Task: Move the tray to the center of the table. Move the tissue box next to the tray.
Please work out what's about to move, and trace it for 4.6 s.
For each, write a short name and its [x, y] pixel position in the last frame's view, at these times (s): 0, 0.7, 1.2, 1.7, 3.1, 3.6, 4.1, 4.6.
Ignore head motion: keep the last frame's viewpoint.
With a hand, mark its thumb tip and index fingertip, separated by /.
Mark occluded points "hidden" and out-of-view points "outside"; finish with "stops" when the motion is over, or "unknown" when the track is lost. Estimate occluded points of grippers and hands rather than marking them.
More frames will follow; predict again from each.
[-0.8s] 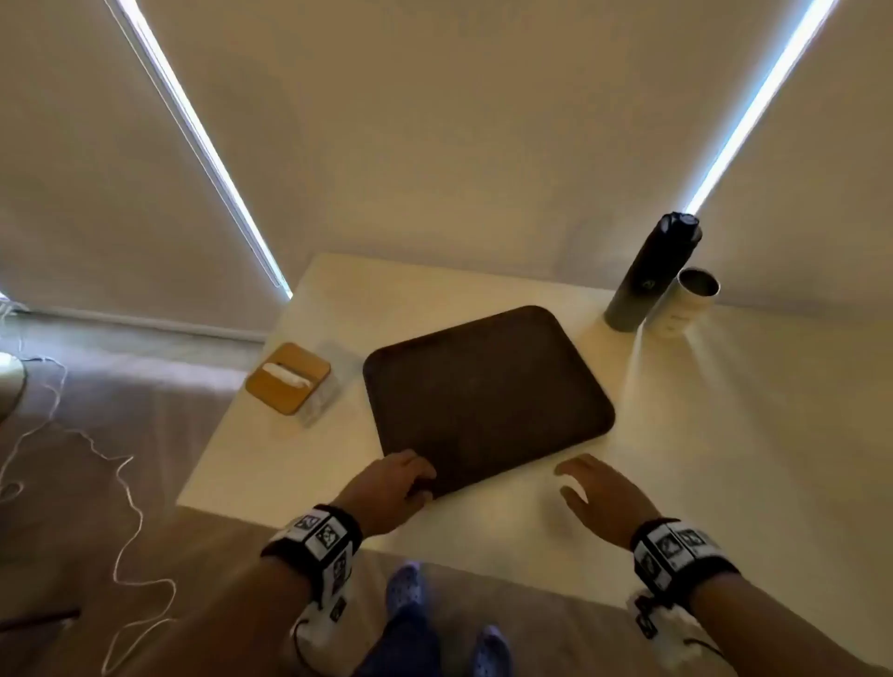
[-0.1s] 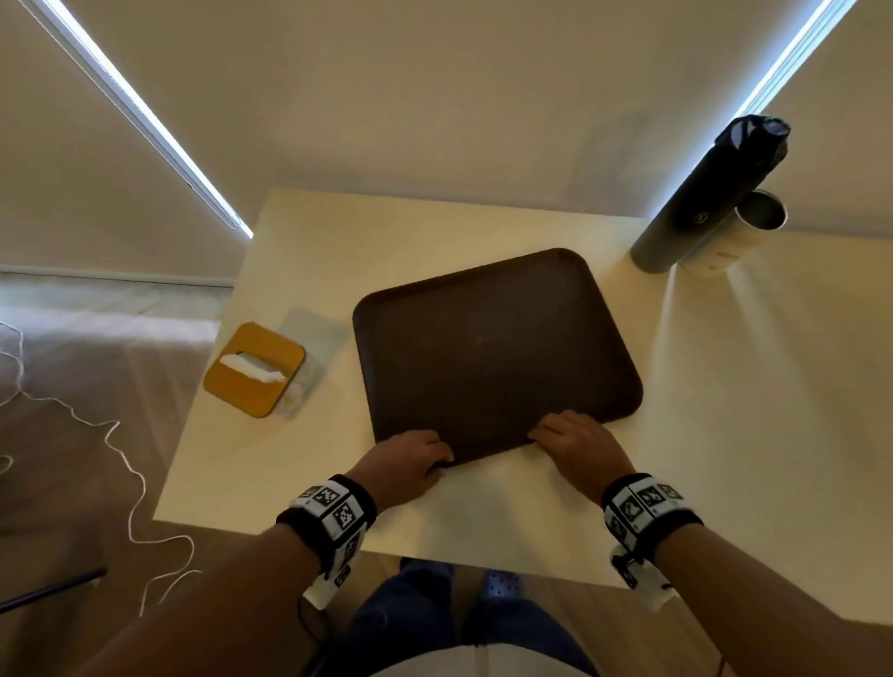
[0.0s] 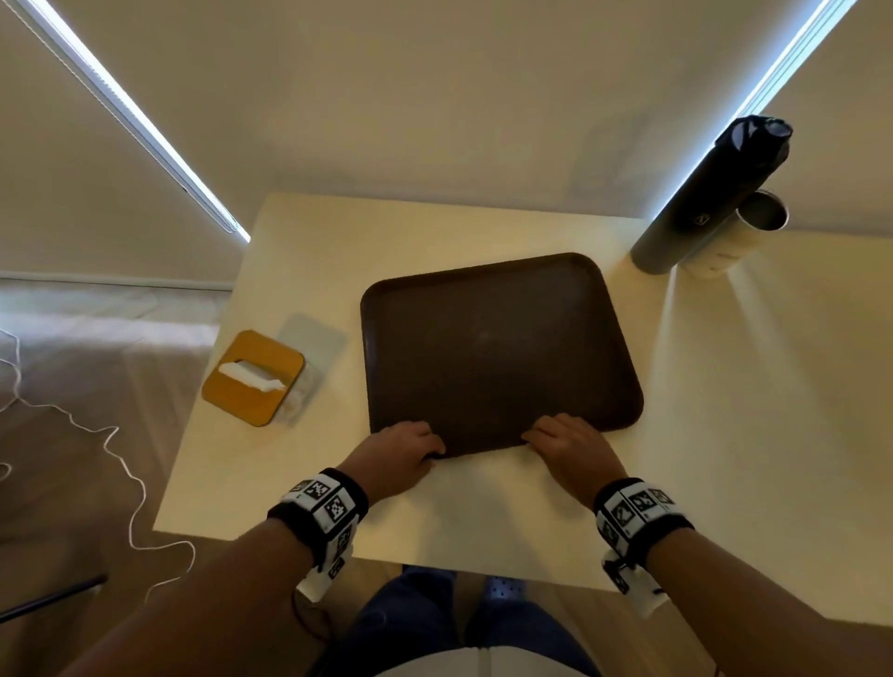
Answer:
dark brown tray: [498, 353] [503, 300] stops
tissue box with wooden lid: [254, 378] [254, 378] [254, 378] [254, 378] [296, 237] [297, 229] [293, 231] [298, 223]
left hand: [432, 455]/[442, 445] [419, 374]/[430, 368] [420, 375]/[428, 357] [270, 416]/[234, 377] [302, 278]/[261, 224] [291, 261]/[254, 214] [268, 242]/[275, 228] [278, 263]/[275, 236]
right hand: [543, 457]/[529, 442] [517, 392]/[513, 379] [505, 383]/[508, 369] [355, 427]/[363, 366] [326, 255]/[345, 234] [320, 258]/[354, 227] [285, 279]/[336, 239] [319, 258]/[334, 226]

